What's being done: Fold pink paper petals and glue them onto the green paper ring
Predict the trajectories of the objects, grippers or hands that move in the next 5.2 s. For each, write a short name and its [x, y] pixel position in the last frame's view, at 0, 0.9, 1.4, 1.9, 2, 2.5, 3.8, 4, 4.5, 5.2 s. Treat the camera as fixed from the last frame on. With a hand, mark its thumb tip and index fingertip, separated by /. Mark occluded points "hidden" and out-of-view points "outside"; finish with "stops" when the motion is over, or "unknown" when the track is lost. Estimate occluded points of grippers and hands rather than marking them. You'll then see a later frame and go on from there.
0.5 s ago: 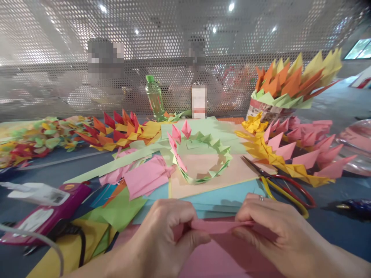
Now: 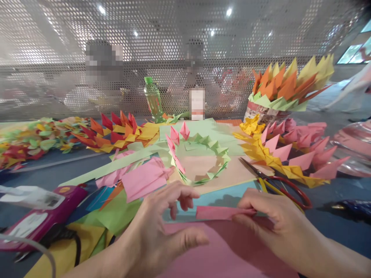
small pink paper piece: [224, 213] [216, 228] [215, 218] [213, 211] [214, 214] [216, 214] [219, 229] [217, 229] [218, 223] [216, 219]
left hand: [209, 234]/[199, 207] [209, 230]/[196, 243] [197, 216]/[185, 234] [199, 215]/[194, 232] [200, 218]/[194, 236] [190, 206]/[169, 227] [205, 230]/[214, 226] [204, 232]/[209, 227] [204, 231]/[204, 234] [210, 239]/[212, 249]
right hand: [234, 213]/[243, 224] [228, 230]/[245, 242] [229, 216]/[238, 232] [249, 205]/[238, 197] [250, 212]/[234, 208] [246, 224]/[241, 238] [226, 235]/[234, 232] [222, 249]/[232, 232] [243, 213]/[238, 228] [242, 215]/[231, 222]

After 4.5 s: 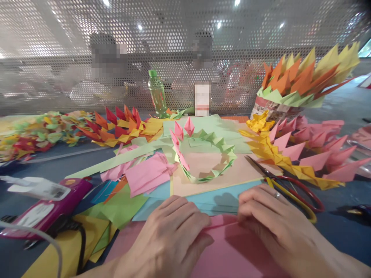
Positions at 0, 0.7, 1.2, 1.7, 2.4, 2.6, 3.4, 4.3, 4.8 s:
small pink paper piece: [223, 222] [221, 218] [223, 215] [220, 220] [221, 221] [220, 220] [214, 218] stops
left hand: [209, 230]/[209, 232] [215, 240]/[217, 249] [211, 240]/[218, 252] [208, 238]/[208, 258] [206, 235]/[204, 253] [207, 235]/[204, 255] [215, 253]/[205, 258] [212, 252]/[210, 248] [220, 256]/[204, 260]
right hand: [249, 213]/[244, 228] [249, 216]/[237, 221] [251, 219]/[241, 230] [243, 233]/[230, 241] [241, 232]/[237, 248] [233, 235]/[231, 242] [228, 230]/[234, 241] [227, 223]/[236, 241] [228, 224]/[234, 240]

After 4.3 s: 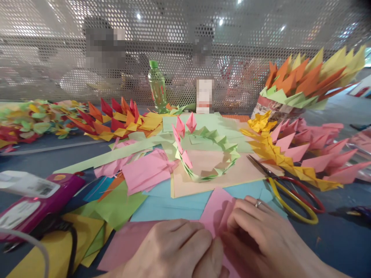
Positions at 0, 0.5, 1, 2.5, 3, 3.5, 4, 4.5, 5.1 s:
small pink paper piece: [219, 216] [219, 217] [219, 218] [225, 218] [228, 220] [231, 201] [231, 226] [227, 227] [221, 220]
left hand: [219, 255]/[214, 250] [225, 258]/[207, 262] [229, 266]/[213, 259] [219, 256]/[206, 273] [225, 261]/[213, 261] [215, 238]/[221, 244] [219, 246]/[221, 250] [230, 262]/outside [221, 254]/[220, 267]
right hand: [230, 224]/[240, 242] [232, 225]/[238, 241] [232, 228]/[232, 229] [259, 229]/[236, 214] [253, 208]/[232, 190] [256, 212]/[252, 225] [251, 230]/[245, 235] [238, 277]/[248, 270] [247, 252]/[232, 248]

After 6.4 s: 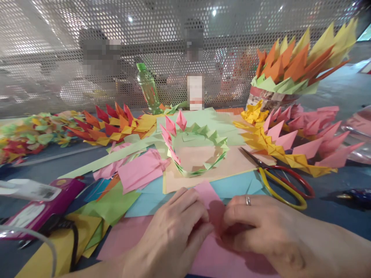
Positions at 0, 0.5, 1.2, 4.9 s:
left hand: [205, 219]/[205, 232] [201, 220]/[207, 220] [199, 236]/[213, 238] unknown
right hand: [243, 252]/[221, 255] [241, 244]/[218, 248] [230, 245]/[218, 252] [222, 230]/[232, 233]

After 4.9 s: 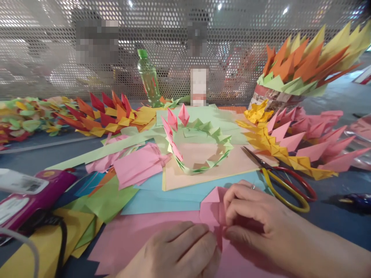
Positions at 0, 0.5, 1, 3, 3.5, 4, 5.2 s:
small pink paper piece: [214, 215] [213, 213] [214, 213] [222, 214] [220, 230] [220, 237] [216, 214]
right hand: [225, 231]/[236, 235] [225, 223]/[236, 233] [225, 225]/[234, 232] [247, 206]/[224, 187] [242, 224]/[235, 235] [241, 228]/[238, 238] [244, 259]/[225, 260]

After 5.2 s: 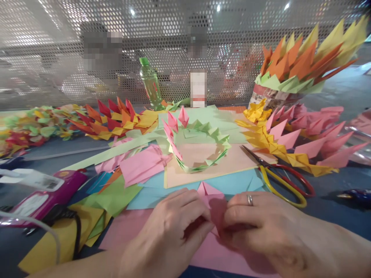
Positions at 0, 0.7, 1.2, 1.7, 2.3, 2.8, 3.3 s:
left hand: [207, 220]/[208, 228] [204, 217]/[206, 226] [204, 219]/[204, 226] [203, 223]/[204, 241] unknown
right hand: [240, 250]/[221, 251] [240, 252]/[223, 255] [235, 244]/[217, 248] [233, 239]/[228, 255] [233, 229]/[223, 246] [217, 215]/[227, 221] [220, 212]/[227, 221]

